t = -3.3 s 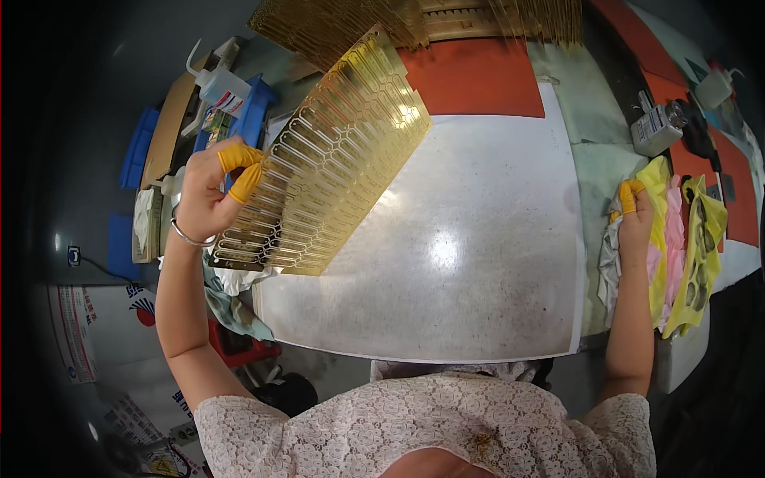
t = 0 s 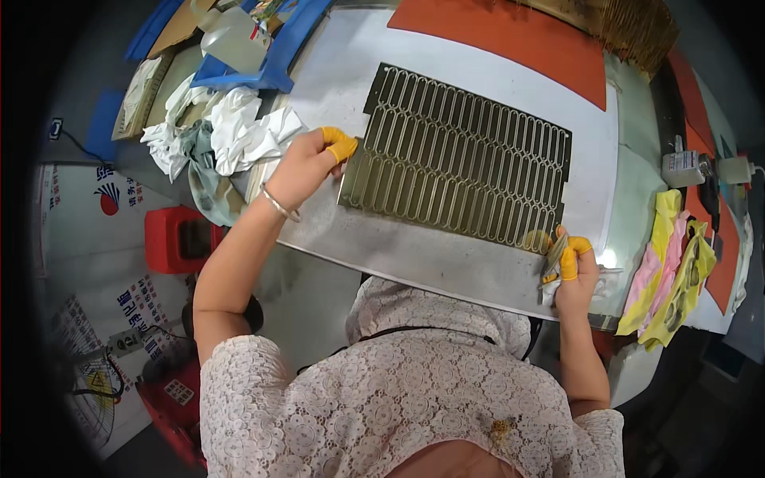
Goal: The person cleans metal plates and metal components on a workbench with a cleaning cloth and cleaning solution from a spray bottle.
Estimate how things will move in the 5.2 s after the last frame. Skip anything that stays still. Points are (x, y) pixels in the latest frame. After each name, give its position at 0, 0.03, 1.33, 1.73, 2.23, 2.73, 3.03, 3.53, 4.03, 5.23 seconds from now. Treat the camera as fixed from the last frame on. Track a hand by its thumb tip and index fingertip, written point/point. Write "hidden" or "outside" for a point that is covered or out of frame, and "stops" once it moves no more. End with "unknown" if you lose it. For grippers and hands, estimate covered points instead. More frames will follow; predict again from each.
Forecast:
gold slotted metal plate: (458, 155) (457, 154) (460, 151) (467, 162) (467, 162) (467, 162) (469, 161) (395, 136) (311, 122) (327, 111)
gray-white cloth polishing pad: (559, 265) (559, 264) (597, 202) (623, 232) (556, 266) (507, 283) (486, 273) (491, 260) (499, 254) (489, 265)
left hand: (349, 149)/(351, 155) (350, 147)/(351, 153) (550, 210)/(537, 205) (467, 234)/(464, 219) (320, 171)/(336, 161) (416, 91)/(425, 62) (472, 89)/(461, 91) (373, 82)/(363, 83) (303, 63)/(285, 72) (294, 77)/(281, 85)
right hand: (562, 249)/(559, 244) (562, 249)/(559, 244) (612, 177)/(617, 173) (639, 202)/(634, 193) (555, 247)/(557, 241) (464, 303)/(466, 286) (455, 283)/(460, 263) (461, 279)/(464, 260) (459, 271)/(464, 255) (456, 279)/(458, 263)

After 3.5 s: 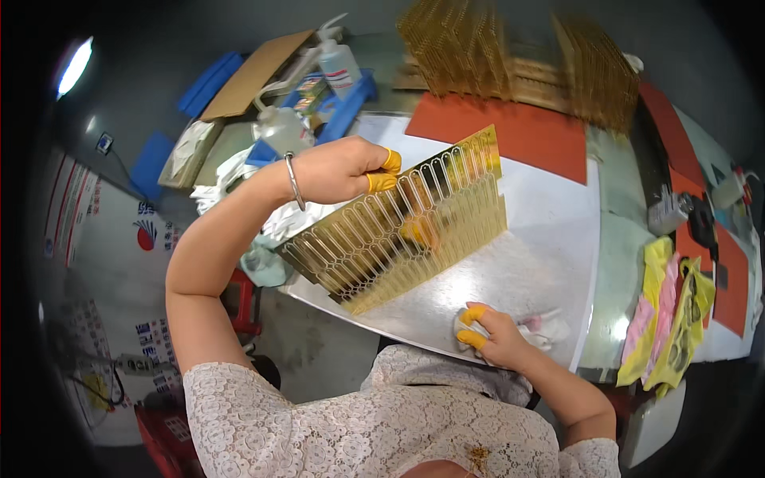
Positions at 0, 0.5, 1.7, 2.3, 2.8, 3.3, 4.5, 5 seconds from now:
gold slotted metal plate: (400, 222) (348, 209) (355, 204) (348, 214) (352, 214) (353, 209) (462, 229) (469, 225)
gray-white cloth polishing pad: (496, 330) (499, 331) (499, 331) (491, 335) (488, 341) (486, 340) (619, 294) (613, 277)
left hand: (388, 184)/(382, 184) (341, 166)/(328, 170) (334, 175)/(325, 180) (341, 157)/(335, 164) (346, 155)/(341, 161) (343, 149)/(340, 152) (417, 267)/(435, 267) (387, 262)/(377, 230)
right hand: (460, 338)/(463, 323) (459, 333)/(464, 320) (456, 338)/(458, 326) (464, 330)/(468, 319) (467, 327)/(470, 314) (466, 326)/(469, 313) (626, 248)/(632, 237) (623, 251)/(622, 239)

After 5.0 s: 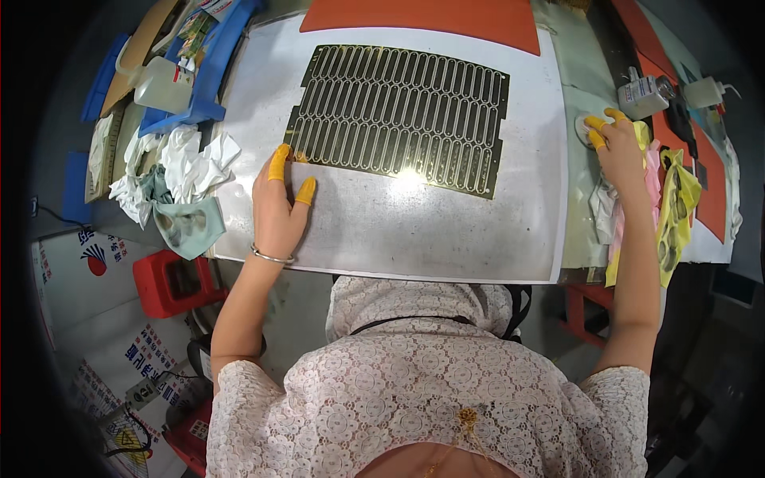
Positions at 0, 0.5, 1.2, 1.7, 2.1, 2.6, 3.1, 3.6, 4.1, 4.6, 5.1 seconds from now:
gray-white cloth polishing pad: (595, 165) (607, 154) stops
yellow cloth with dark stains: (677, 213) (659, 200) (688, 249) (480, 237) (468, 247) (456, 231) (346, 282) (137, 127) (139, 89) (131, 101) (332, 138)
translucent squeeze bottle with yellowish spout: (164, 85) (164, 85) (164, 85) (164, 85) (164, 85) (164, 85) (164, 85) (164, 85) (177, 74) (177, 77) (165, 95)
left hand: (307, 182)/(286, 149) (300, 195)/(278, 163) (489, 265)/(492, 215) (504, 252)/(505, 183) (448, 245)/(459, 229) (444, 288)/(436, 258) (282, 231)/(263, 191) (162, 101)/(130, 105) (194, 75)/(169, 77) (190, 80)/(168, 78) (291, 159)/(293, 108)
right hand: (597, 134)/(594, 121) (667, 168)/(671, 158) (720, 228)/(728, 221) (497, 222)/(495, 195) (447, 259)/(454, 198) (463, 186)/(425, 186) (299, 226)/(295, 216) (187, 7)/(177, 13) (169, 12)/(164, 17) (164, 13)/(157, 22) (300, 142)/(315, 127)

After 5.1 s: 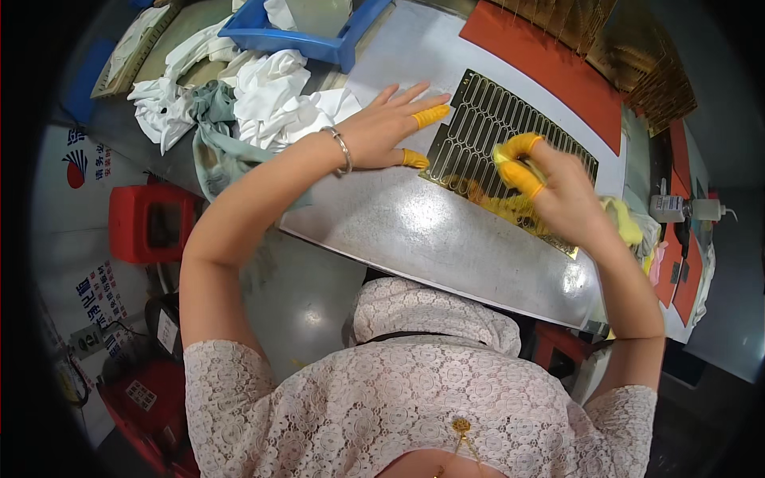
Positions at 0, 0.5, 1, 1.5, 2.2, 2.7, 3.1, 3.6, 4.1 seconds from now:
yellow cloth with dark stains: (574, 197) (543, 212) (552, 210) (576, 208) (589, 227) (606, 244) (618, 272) (638, 321) (628, 308)
left hand: (417, 155)/(447, 108) (415, 165)/(449, 122) (418, 163)/(446, 121) (422, 163)/(451, 114) (407, 163)/(448, 118) (405, 159)/(444, 115) (398, 158)/(445, 112) (386, 162)/(416, 113) (376, 124)/(371, 113)
right hand: (507, 168)/(511, 157) (449, 176)/(455, 167) (459, 190)/(463, 187) (490, 161)/(492, 156) (509, 206)/(507, 202) (535, 221)/(536, 217) (557, 269)/(557, 265) (677, 299)/(676, 299) (665, 272)/(667, 269)

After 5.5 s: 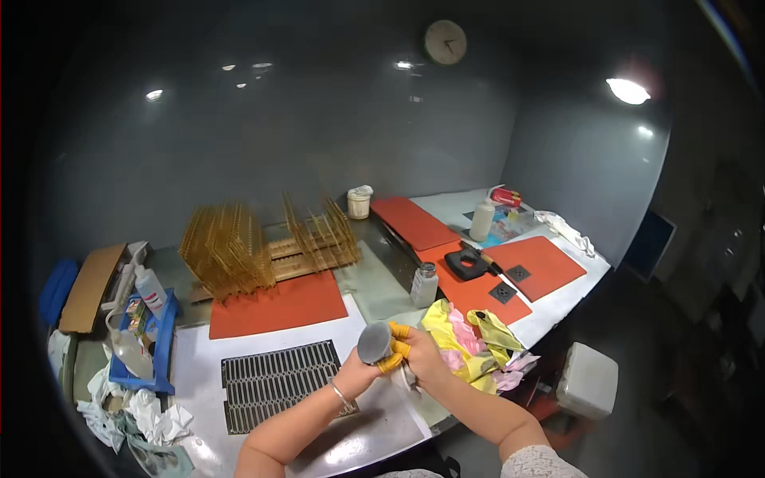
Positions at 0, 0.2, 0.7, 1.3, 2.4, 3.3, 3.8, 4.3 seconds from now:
gray-white cloth polishing pad: (385, 351) (371, 378) (369, 407) (372, 422) (174, 322) (161, 323) (325, 382) (464, 388)
left hand: (394, 360)/(390, 337) (374, 371)/(375, 342) (351, 415)/(358, 408) (300, 470)/(289, 430) (150, 354)/(129, 345) (150, 361)/(136, 354) (215, 358)/(200, 332) (431, 331)/(446, 326)
right hand: (385, 337)/(377, 329) (371, 365)/(364, 352) (351, 421)/(332, 381) (302, 442)/(299, 445) (145, 299)/(139, 291) (138, 297)/(131, 290) (306, 345)/(297, 343) (444, 341)/(451, 337)

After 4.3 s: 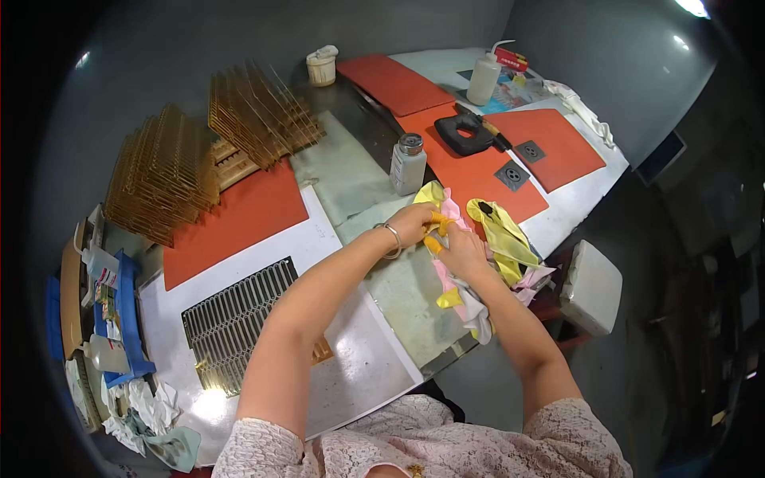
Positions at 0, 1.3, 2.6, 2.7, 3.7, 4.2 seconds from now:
gray-white cloth polishing pad: (464, 293) (241, 320) (248, 357) (251, 361) (258, 301) (259, 304)
left hand: (423, 226)/(443, 220) (245, 424)/(221, 399) (256, 441)/(214, 396) (256, 441)/(213, 396) (219, 401)/(191, 361) (220, 397)/(195, 339)
right hand: (441, 241)/(450, 236) (210, 316)/(216, 304) (229, 378)/(233, 366) (232, 385)/(235, 373) (218, 286)/(224, 274) (222, 291)/(229, 280)

